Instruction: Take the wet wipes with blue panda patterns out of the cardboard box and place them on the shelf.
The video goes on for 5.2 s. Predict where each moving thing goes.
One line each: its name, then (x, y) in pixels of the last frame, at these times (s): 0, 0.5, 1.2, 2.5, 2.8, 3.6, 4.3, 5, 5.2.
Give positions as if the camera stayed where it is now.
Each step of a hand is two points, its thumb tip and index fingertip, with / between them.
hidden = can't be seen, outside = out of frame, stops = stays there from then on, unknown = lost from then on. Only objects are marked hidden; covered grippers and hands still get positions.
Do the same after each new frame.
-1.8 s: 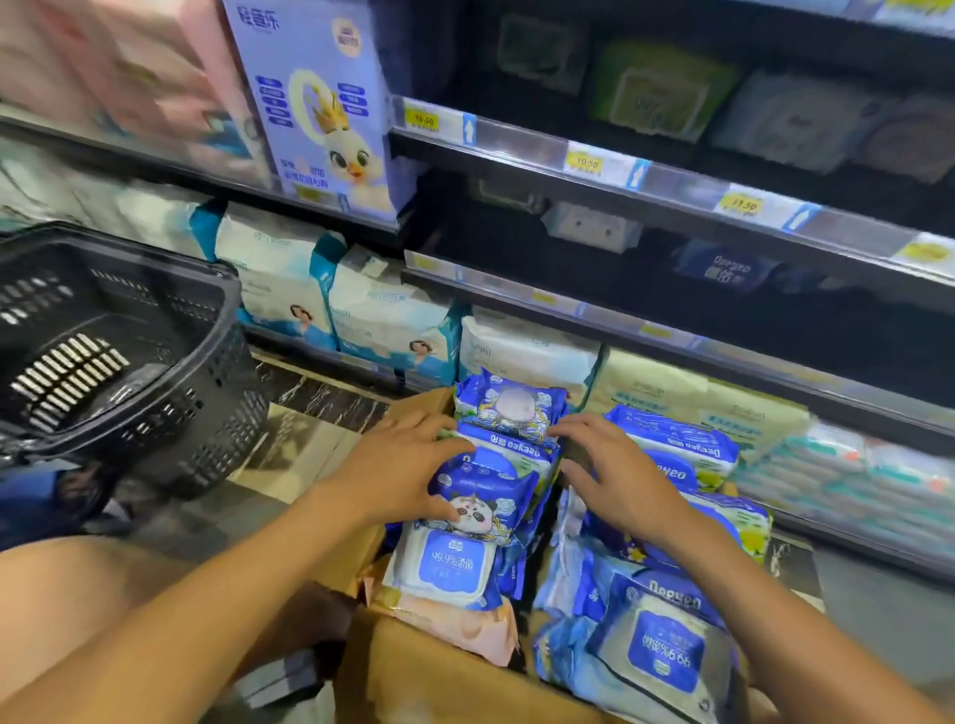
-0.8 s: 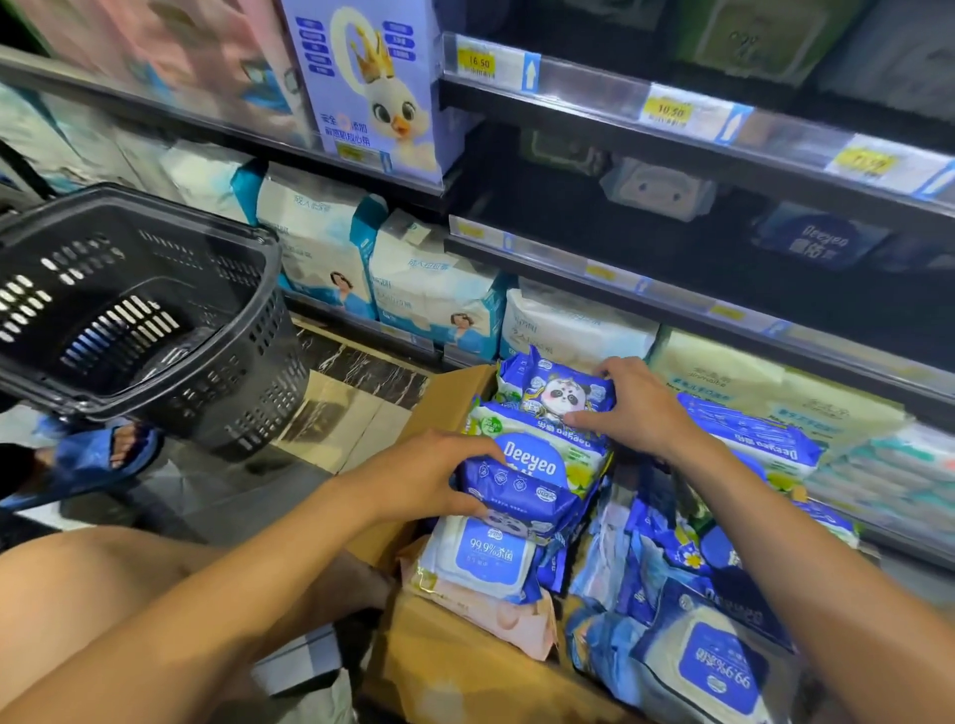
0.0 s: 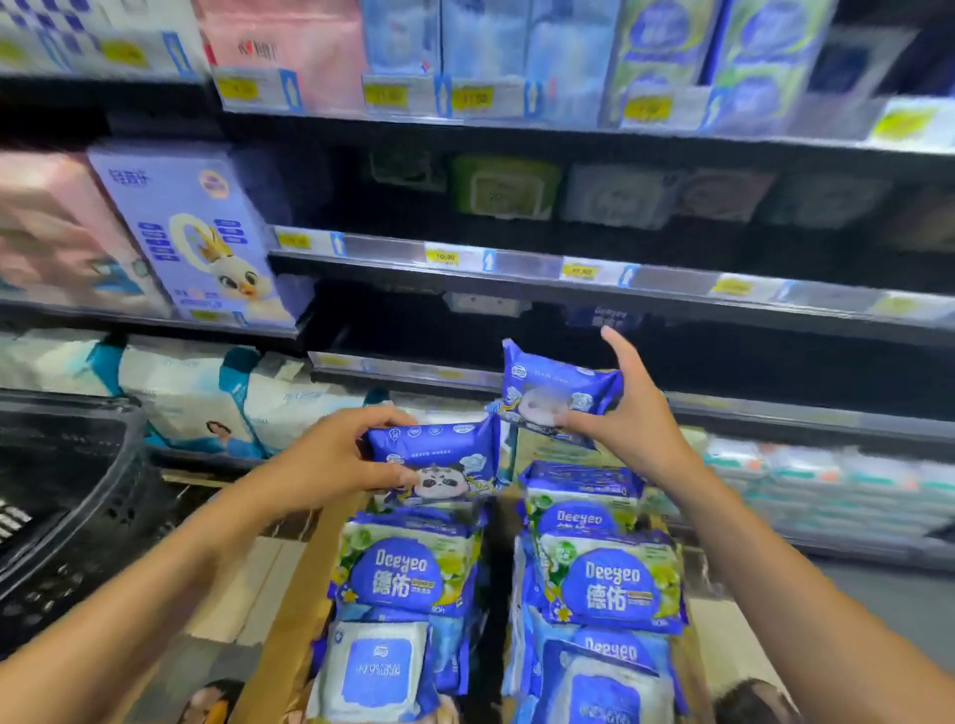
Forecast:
blue panda wet wipes pack: (436, 460) (718, 286) outside outside outside stops
blue panda wet wipes pack: (555, 396) outside outside outside outside outside outside outside outside
left hand: (424, 477)/(421, 434) (690, 302)/(699, 262) outside outside outside outside outside outside outside
right hand: (555, 421)/(600, 330) (914, 320)/outside outside outside outside outside outside outside outside

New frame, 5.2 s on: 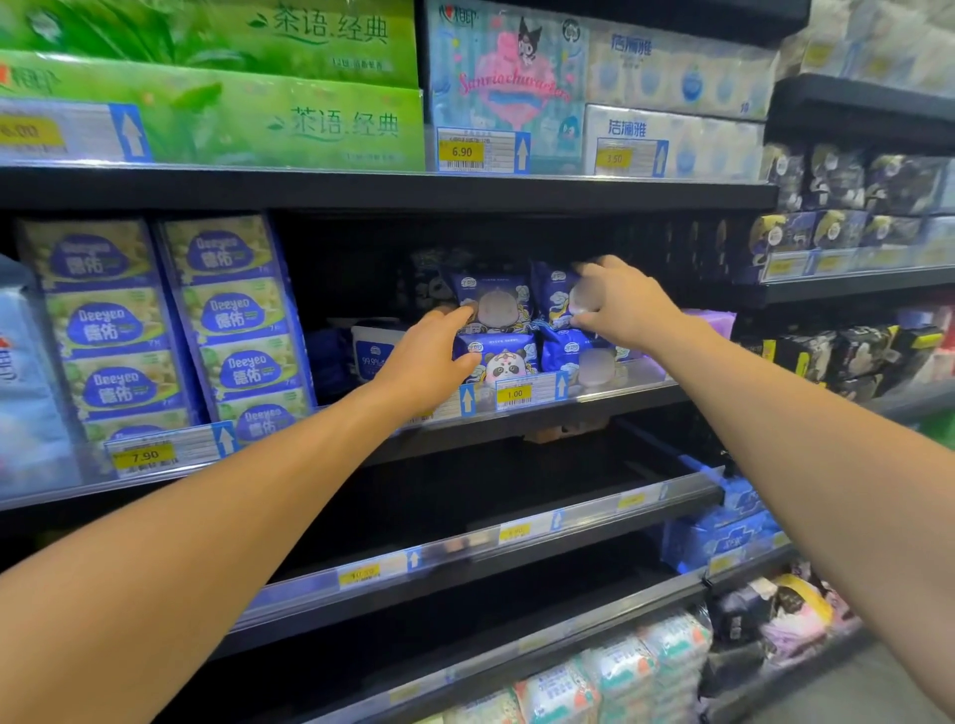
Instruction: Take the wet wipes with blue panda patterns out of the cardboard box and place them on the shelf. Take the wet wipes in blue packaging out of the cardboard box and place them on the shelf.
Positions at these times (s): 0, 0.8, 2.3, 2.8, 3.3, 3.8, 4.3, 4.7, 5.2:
left hand: (477, 348)/(469, 291) (484, 361)/(470, 295) outside unknown
right hand: (570, 318)/(575, 261) (586, 325)/(591, 271) outside outside outside outside outside outside outside

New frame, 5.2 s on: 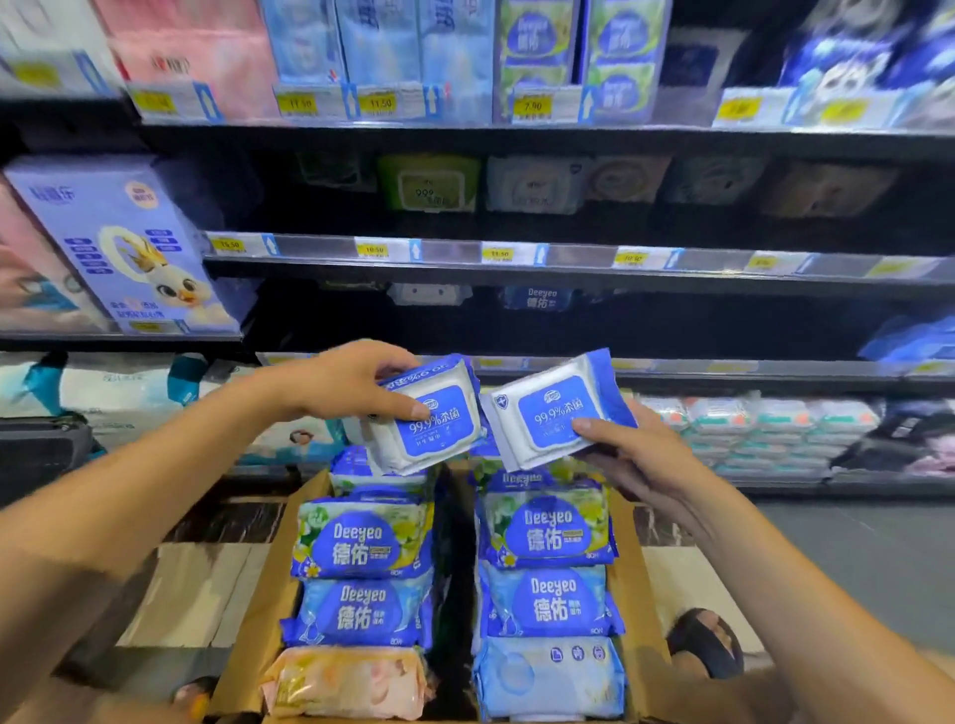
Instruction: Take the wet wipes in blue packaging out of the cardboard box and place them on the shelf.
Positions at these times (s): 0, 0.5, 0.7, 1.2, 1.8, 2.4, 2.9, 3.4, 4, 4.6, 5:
white and blue 99.9% wipes pack: (428, 417) (617, 155) (748, 26) (746, 35) (721, 66) (737, 60) (743, 39) (748, 13) stops
white and blue 99.9% wipes pack: (557, 411) (731, 235) (777, 217) (822, 206) (823, 208) (823, 206) (818, 210) (816, 208) (795, 172) outside (737, 72)
left hand: (430, 413)/(435, 394) (605, 165)/(613, 124) (722, 43)/outside (716, 40)/outside (690, 89)/(697, 44) (724, 63)/(737, 18) (784, 87)/(754, 90) (785, 83)/(747, 91) (721, 177)/(737, 145) outside (688, 83)/(706, 57)
right hand: (576, 435)/(570, 406) (742, 258)/(732, 243) (788, 241)/(776, 228) (833, 233)/(816, 222) (832, 233)/(815, 223) (839, 228)/(814, 225) (833, 227)/(812, 229) (834, 228)/(813, 224) (800, 192)/(818, 176) (780, 22)/(823, 0) (763, 77)/(787, 62)

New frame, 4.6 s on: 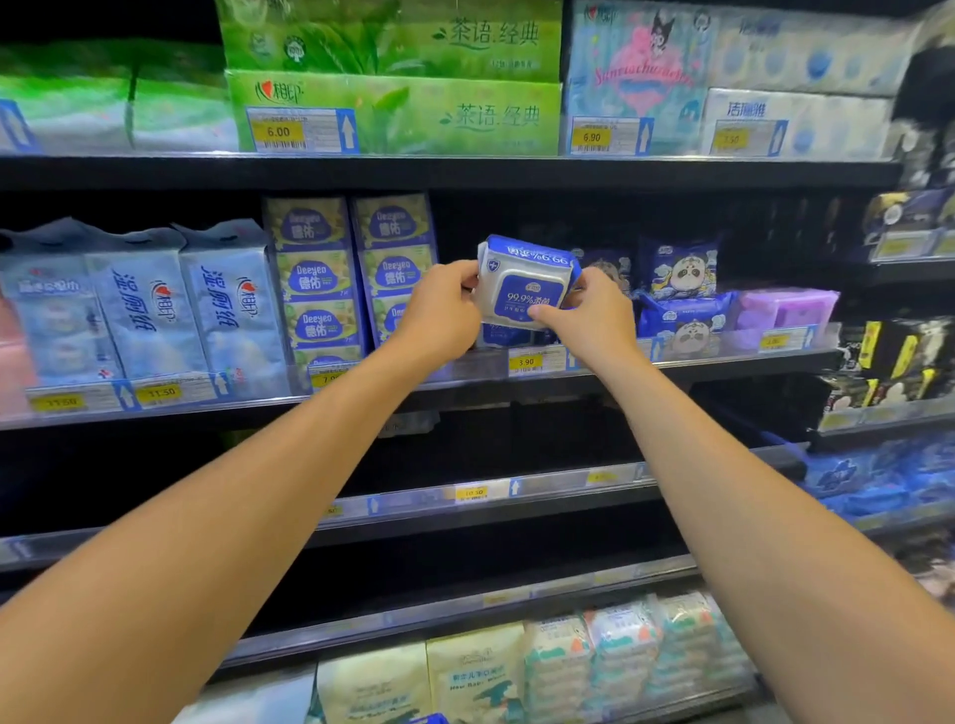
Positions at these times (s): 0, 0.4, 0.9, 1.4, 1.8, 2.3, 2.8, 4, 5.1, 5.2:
white and blue 99.9% wipes pack: (527, 287) (514, 336) (507, 326) (500, 320) (501, 321) (504, 333) stops
left hand: (482, 287)/(493, 268) (470, 352)/(485, 326) (490, 383)/(501, 341) (489, 399)/(501, 338) (487, 395)/(503, 333) (454, 439)/(466, 361) (285, 715)/(298, 599) outside outside outside
right hand: (531, 305)/(562, 287) (538, 337)/(556, 322) (518, 388)/(524, 342) (502, 401)/(511, 341) (506, 400)/(512, 336) (475, 428)/(481, 362) (353, 685)/(363, 582) outside outside/(416, 701) outside/(422, 694)

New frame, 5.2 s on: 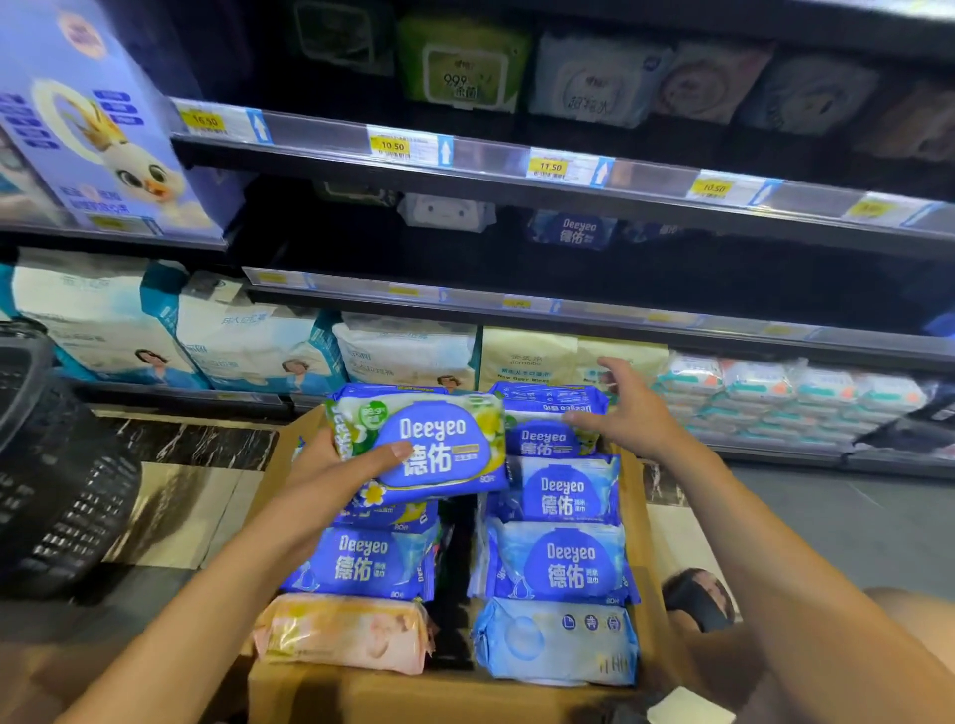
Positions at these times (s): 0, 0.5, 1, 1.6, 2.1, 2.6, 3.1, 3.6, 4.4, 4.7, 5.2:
blue-green floral Deeyeo wipes pack: (421, 443) (313, 433) (339, 428) (488, 396) (752, 335) (846, 304) (836, 297) (852, 307) (880, 287) (890, 284) (934, 280)
blue-green floral Deeyeo wipes pack: (549, 419) (549, 421) (553, 408) (705, 372) (892, 407) outside (952, 414) (945, 413) (928, 407) (927, 412) (893, 403)
left hand: (413, 452)/(397, 419) (308, 456)/(314, 417) (343, 441)/(333, 413) (474, 397)/(444, 382) (716, 354)/(678, 328) (807, 319)/(779, 294) (810, 293)/(748, 299) (774, 333)/(769, 311) (827, 331)/(826, 294) (840, 326)/(836, 288) (805, 349)/(839, 342)
right hand: (562, 420)/(595, 364) (552, 445)/(597, 393) (560, 425)/(587, 407) (727, 397)/(736, 392) (930, 430)/(931, 426) outside outside outside outside outside outside/(954, 418)

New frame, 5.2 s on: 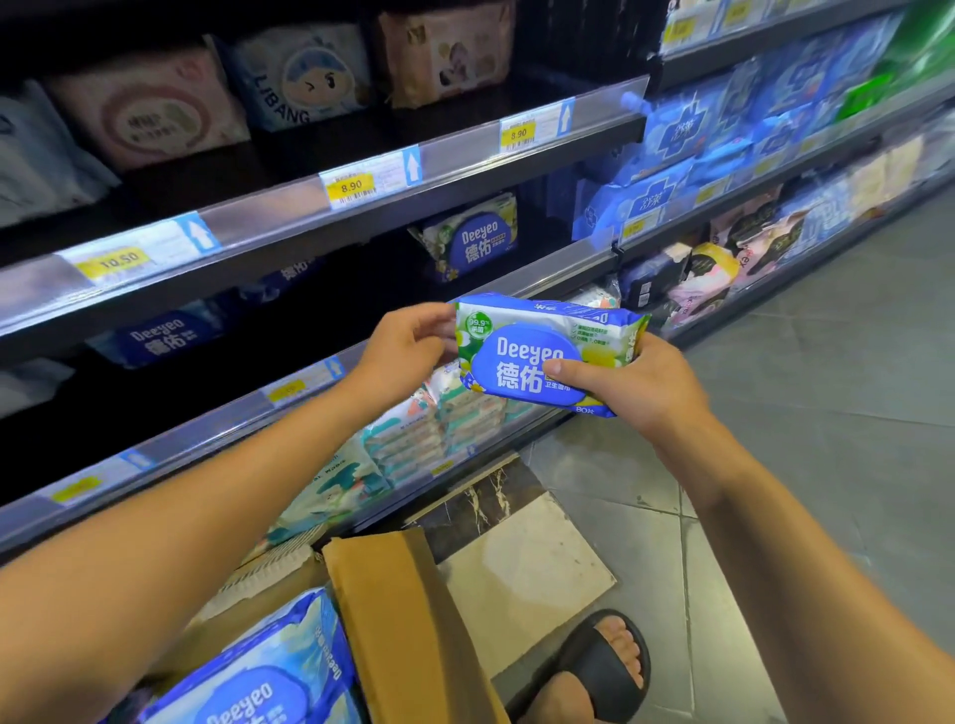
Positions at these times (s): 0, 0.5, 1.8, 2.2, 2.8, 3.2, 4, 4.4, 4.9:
blue-green floral Deeyeo wipes pack: (545, 354) (489, 302) (492, 265) (493, 259) (520, 245) (517, 233) (505, 230) stops
left hand: (431, 351)/(461, 322) (404, 347)/(433, 282) (462, 286)/(418, 266) (472, 290)/(426, 269) (485, 272)/(450, 263) (479, 274)/(496, 259) (455, 317)/(445, 280) (324, 421)/(313, 356) outside
right hand: (546, 360)/(580, 351) (495, 319)/(532, 296) (510, 265)/(539, 244) (514, 291)/(508, 273) (521, 281)/(524, 251) (517, 267)/(522, 245) (481, 289)/(504, 280) (348, 389)/(369, 329) outside

